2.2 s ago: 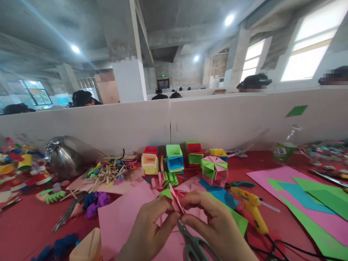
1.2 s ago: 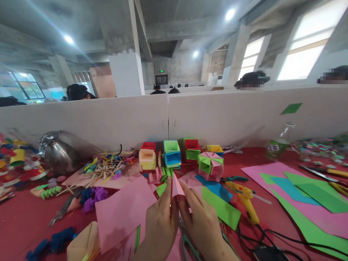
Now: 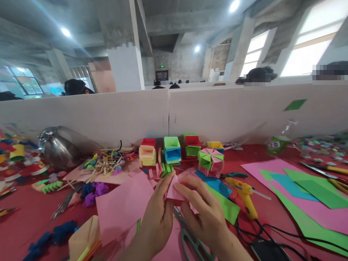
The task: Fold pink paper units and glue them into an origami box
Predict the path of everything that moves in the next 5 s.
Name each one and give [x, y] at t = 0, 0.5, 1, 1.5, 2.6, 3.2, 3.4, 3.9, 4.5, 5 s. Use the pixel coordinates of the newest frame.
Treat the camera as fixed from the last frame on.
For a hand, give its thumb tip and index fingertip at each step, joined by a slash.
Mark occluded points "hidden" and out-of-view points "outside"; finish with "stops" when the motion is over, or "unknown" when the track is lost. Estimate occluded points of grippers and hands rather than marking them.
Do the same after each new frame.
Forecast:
small folded pink paper unit: [175, 190] [174, 196] [169, 209] [174, 204] [179, 199] [180, 198] [181, 202] [180, 206] [183, 208] [174, 189]
left hand: [167, 195]/[172, 173] [166, 197]/[176, 180] [170, 197]/[182, 197] [172, 195]/[177, 198] [175, 195]/[179, 203] [175, 201]/[180, 188] [174, 199]/[183, 194] [177, 201]/[183, 200] [180, 200]/[183, 211] [165, 181]/[163, 173]
right hand: [187, 198]/[174, 186] [177, 207]/[174, 192] [181, 213]/[173, 198] [187, 198]/[180, 203] [186, 192]/[186, 188] [190, 197]/[187, 196] [190, 197]/[189, 201] [184, 199]/[186, 204] [185, 194]/[185, 207] [185, 192]/[180, 175]

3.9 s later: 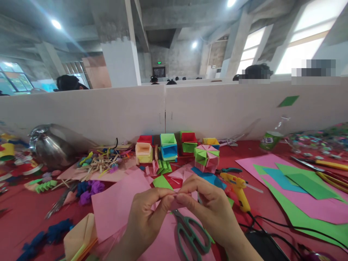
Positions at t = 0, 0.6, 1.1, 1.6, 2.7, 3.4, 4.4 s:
small folded pink paper unit: [175, 201] [178, 203] [170, 185] [171, 185] [168, 181] [167, 182] [166, 202]
left hand: [172, 196]/[179, 195] [175, 195]/[178, 206] [161, 177]/[159, 169] [168, 181]/[169, 184] [170, 187]/[169, 196] [165, 189]/[164, 171] [162, 199]/[173, 186]
right hand: [179, 194]/[181, 199] [180, 189]/[181, 202] [180, 187]/[175, 171] [172, 193]/[171, 170] [176, 193]/[168, 181] [177, 192]/[168, 172] [177, 214]/[172, 195]

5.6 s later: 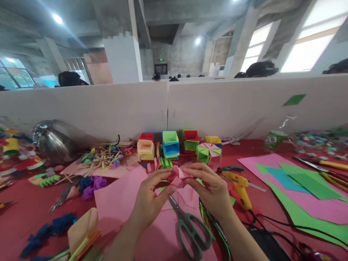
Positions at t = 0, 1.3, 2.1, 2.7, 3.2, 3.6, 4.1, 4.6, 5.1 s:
small folded pink paper unit: [179, 177] [180, 179] [176, 182] [178, 179] [179, 180] [178, 182] [177, 186] [178, 188] [177, 190]
left hand: [175, 185]/[176, 174] [174, 187]/[178, 188] [173, 183]/[177, 180] [171, 188]/[176, 183] [172, 191]/[180, 190] [171, 189]/[175, 187] [169, 182]/[167, 187] [171, 184]/[164, 177] [174, 186]/[176, 180]
right hand: [186, 177]/[182, 172] [186, 180]/[183, 179] [182, 180]/[181, 182] [190, 180]/[187, 182] [190, 179]/[184, 180] [187, 182]/[187, 183] [188, 180]/[187, 184] [190, 180]/[190, 185] [183, 185]/[182, 187]

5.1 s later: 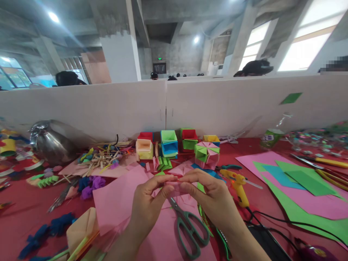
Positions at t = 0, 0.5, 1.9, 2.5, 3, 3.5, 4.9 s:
small folded pink paper unit: [175, 188] [176, 195] [170, 184] [160, 198] [158, 199] [166, 198] hidden
left hand: [172, 184]/[174, 179] [175, 185]/[175, 184] [170, 177]/[169, 183] [163, 189]/[165, 190] [158, 192]/[159, 195] [160, 195]/[162, 199] [106, 182]/[108, 185]
right hand: [181, 183]/[180, 185] [179, 182]/[180, 190] [173, 176]/[177, 183] [165, 198]/[166, 200] [158, 195]/[159, 197] [168, 189]/[172, 193] [181, 209]/[179, 203]

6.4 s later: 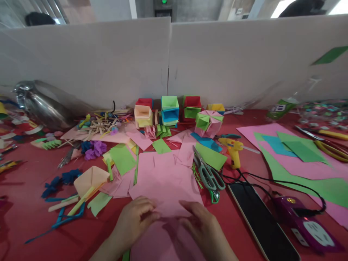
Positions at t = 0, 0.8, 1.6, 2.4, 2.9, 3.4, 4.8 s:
left hand: [159, 213]/[158, 219] [171, 221]/[177, 210] [168, 223]/[175, 210] [177, 233]/[186, 216] [177, 235]/[184, 216] [184, 235]/[193, 220] [193, 250]/[198, 215]
right hand: [185, 215]/[179, 203] [194, 211]/[185, 196] [201, 211]/[198, 206] [204, 215]/[203, 215] [206, 217]/[206, 215] [206, 213]/[205, 216] [208, 212]/[205, 215]

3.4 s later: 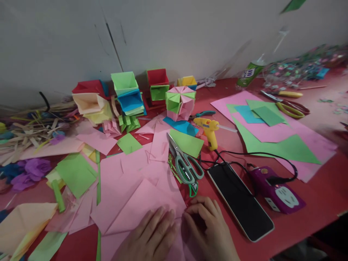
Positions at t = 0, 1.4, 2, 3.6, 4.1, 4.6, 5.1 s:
pink paper sheet: [139, 207] [139, 208] [140, 207] [142, 203] [145, 198] [145, 197] [141, 198]
left hand: [166, 244]/[174, 223] [177, 257]/[179, 215] [179, 255]/[182, 216] [168, 256]/[173, 214] [133, 216]/[143, 196] [131, 214]/[142, 194] [149, 231]/[158, 213]
right hand: [187, 211]/[186, 215] [189, 209]/[186, 213] [198, 234]/[187, 218] unknown

